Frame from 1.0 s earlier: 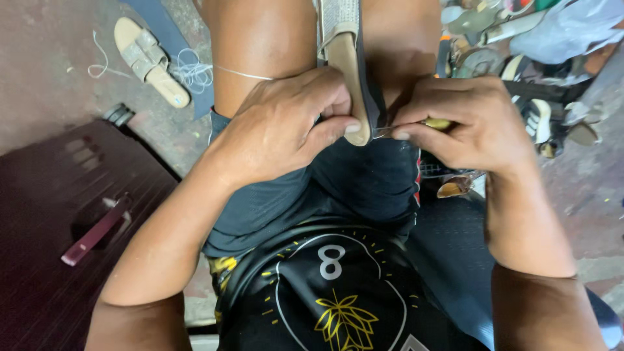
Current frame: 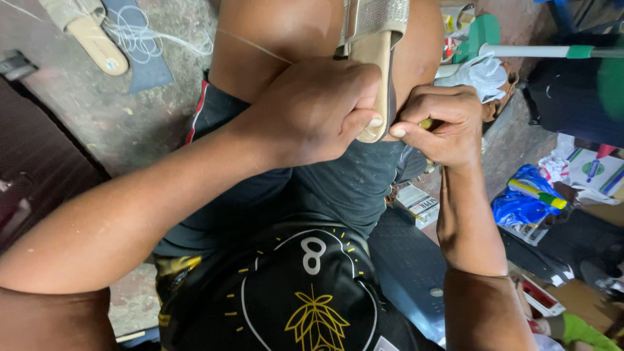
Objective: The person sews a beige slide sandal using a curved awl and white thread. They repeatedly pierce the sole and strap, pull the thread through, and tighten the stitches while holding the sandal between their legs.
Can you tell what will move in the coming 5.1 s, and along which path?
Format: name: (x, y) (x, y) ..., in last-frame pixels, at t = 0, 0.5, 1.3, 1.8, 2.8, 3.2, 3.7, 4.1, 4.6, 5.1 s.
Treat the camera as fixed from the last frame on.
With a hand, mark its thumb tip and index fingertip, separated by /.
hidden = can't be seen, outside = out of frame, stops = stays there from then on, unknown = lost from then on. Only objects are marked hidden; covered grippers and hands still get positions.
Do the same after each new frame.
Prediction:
beige slide sandal: (373, 57) (369, 63) (370, 70) (373, 73) (356, 69) (357, 64) (356, 56) (365, 58) (368, 58) (371, 61)
yellow-handled curved awl: (419, 125) (415, 126) (411, 130) (421, 128) (404, 134) (398, 127) (395, 120) (401, 123) (397, 127) (394, 124)
white thread: (281, 59) (281, 61) (280, 63) (285, 77) (298, 103) (288, 87) (282, 79) (276, 81) (293, 81) (301, 79)
left hand: (376, 112)/(353, 104) (370, 116)/(348, 104) (370, 121)/(348, 108) (340, 137)/(335, 112) (351, 134)/(344, 120) (350, 120)/(340, 105) (348, 108)/(342, 95) (359, 111)/(350, 103) (369, 135)/(356, 84) (362, 133)/(362, 81)
right hand: (391, 125)/(402, 126) (385, 126)/(397, 126) (384, 131)/(393, 132) (399, 127)/(407, 132) (378, 129)/(388, 131) (369, 128)/(394, 125) (365, 122)/(403, 125) (370, 120)/(411, 131) (367, 128)/(396, 125) (360, 127)/(397, 120)

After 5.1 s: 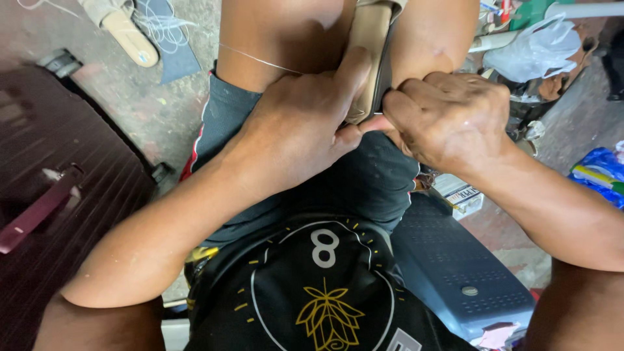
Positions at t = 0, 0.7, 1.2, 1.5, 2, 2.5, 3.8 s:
beige slide sandal: (371, 44) (361, 50) (367, 47) (371, 47) (364, 55) (365, 57) (372, 54)
yellow-handled curved awl: (402, 117) (406, 121) (402, 119) (403, 117) (410, 125) (408, 124) (457, 113)
white thread: (291, 70) (276, 76) (285, 73) (284, 71) (277, 77) (279, 75) (353, 103)
left hand: (364, 128)/(359, 69) (360, 124)/(345, 78) (363, 124)/(350, 76) (367, 123)/(357, 73) (358, 129)/(345, 88) (359, 130)/(346, 89) (370, 130)/(350, 96)
right hand: (362, 121)/(405, 113) (400, 122)/(392, 105) (370, 119)/(410, 119) (369, 117)/(416, 116) (389, 132)/(410, 118) (395, 129)/(400, 120) (431, 108)/(459, 117)

